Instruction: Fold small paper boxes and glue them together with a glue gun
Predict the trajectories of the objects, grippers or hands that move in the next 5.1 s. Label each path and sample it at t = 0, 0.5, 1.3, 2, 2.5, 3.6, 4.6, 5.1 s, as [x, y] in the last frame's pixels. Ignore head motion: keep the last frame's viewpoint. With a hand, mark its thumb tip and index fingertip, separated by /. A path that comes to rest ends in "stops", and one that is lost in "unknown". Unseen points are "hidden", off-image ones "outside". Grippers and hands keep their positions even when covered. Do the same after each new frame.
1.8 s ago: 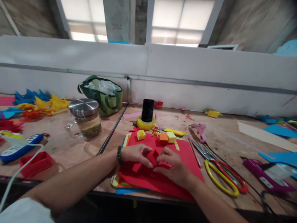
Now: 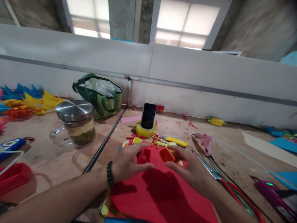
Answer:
small orange paper box: [167, 155] [163, 169] [161, 186] [159, 183] [162, 179] [164, 166] [165, 161] [165, 159]
open yellow paper box: [137, 141] [137, 141] [137, 141] [137, 141] [137, 141] [137, 141] [141, 140] [143, 139]
left hand: [152, 164]/[149, 145] [157, 178]/[158, 167] [166, 204]/[163, 182] [164, 207]/[165, 181] [156, 187]/[164, 168] [133, 139]/[136, 127] [142, 144]/[143, 136] [145, 145]/[145, 136]
right hand: [167, 161]/[165, 147] [168, 179]/[165, 161] [170, 189]/[168, 197] [163, 195]/[160, 195] [160, 185]/[159, 185] [170, 168]/[165, 168] [170, 167]/[165, 167] [170, 165]/[165, 167]

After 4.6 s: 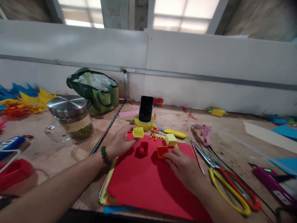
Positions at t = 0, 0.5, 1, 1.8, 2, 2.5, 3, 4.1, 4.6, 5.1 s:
small orange paper box: [162, 152] [162, 150] [161, 151] [159, 166] [157, 167] [161, 165] stops
open yellow paper box: [138, 133] [140, 132] [138, 130] [152, 159] [149, 156] [144, 164] [143, 156] stops
left hand: [139, 137]/[140, 129] [142, 137]/[142, 128] [142, 136]/[140, 128] [150, 166]/[155, 153] [148, 160]/[151, 150] [141, 171]/[145, 163] [142, 165]/[143, 157] [137, 169]/[136, 149] [136, 130]/[135, 131] [137, 135]/[138, 138]
right hand: [168, 157]/[164, 158] [168, 156]/[164, 158] [168, 156]/[163, 159] [165, 173]/[159, 174] [164, 173]/[159, 170] [160, 176]/[163, 150] [181, 167]/[183, 152] unknown

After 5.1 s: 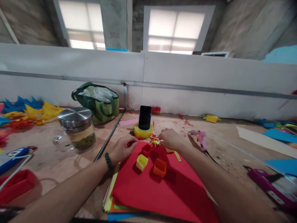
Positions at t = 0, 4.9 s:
yellow accordion paper strip: [155, 141] [178, 129]
left hand: [137, 142]/[138, 145] [181, 132]/[177, 127]

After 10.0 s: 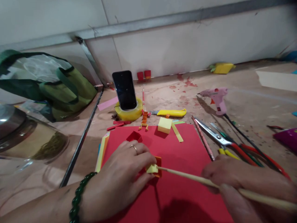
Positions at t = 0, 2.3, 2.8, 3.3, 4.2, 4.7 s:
thin wooden stick: hidden hidden hidden [203, 177] [202, 167] [202, 174]
left hand: [153, 169]/[156, 170] [156, 174]/[160, 162] [156, 173]/[158, 167] [156, 173]/[158, 168] [153, 174]/[159, 167] [153, 176]/[158, 168]

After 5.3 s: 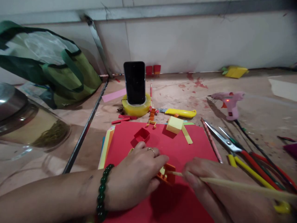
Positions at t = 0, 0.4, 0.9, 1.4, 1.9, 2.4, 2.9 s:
small orange paper box: [167, 175] [167, 175] [166, 173] [167, 178] [163, 175] [185, 193] [204, 213]
thin wooden stick: [230, 185] [233, 190] [247, 197] [220, 168] [206, 153] stops
left hand: [158, 175]/[165, 171] [159, 175]/[164, 171] [161, 179]/[169, 164] [132, 174]/[138, 145] [138, 187]/[141, 156] outside/[198, 172] [190, 220]/[202, 187]
right hand: [200, 175]/[191, 189] [198, 176]/[191, 191] [207, 184]/[202, 199] unknown

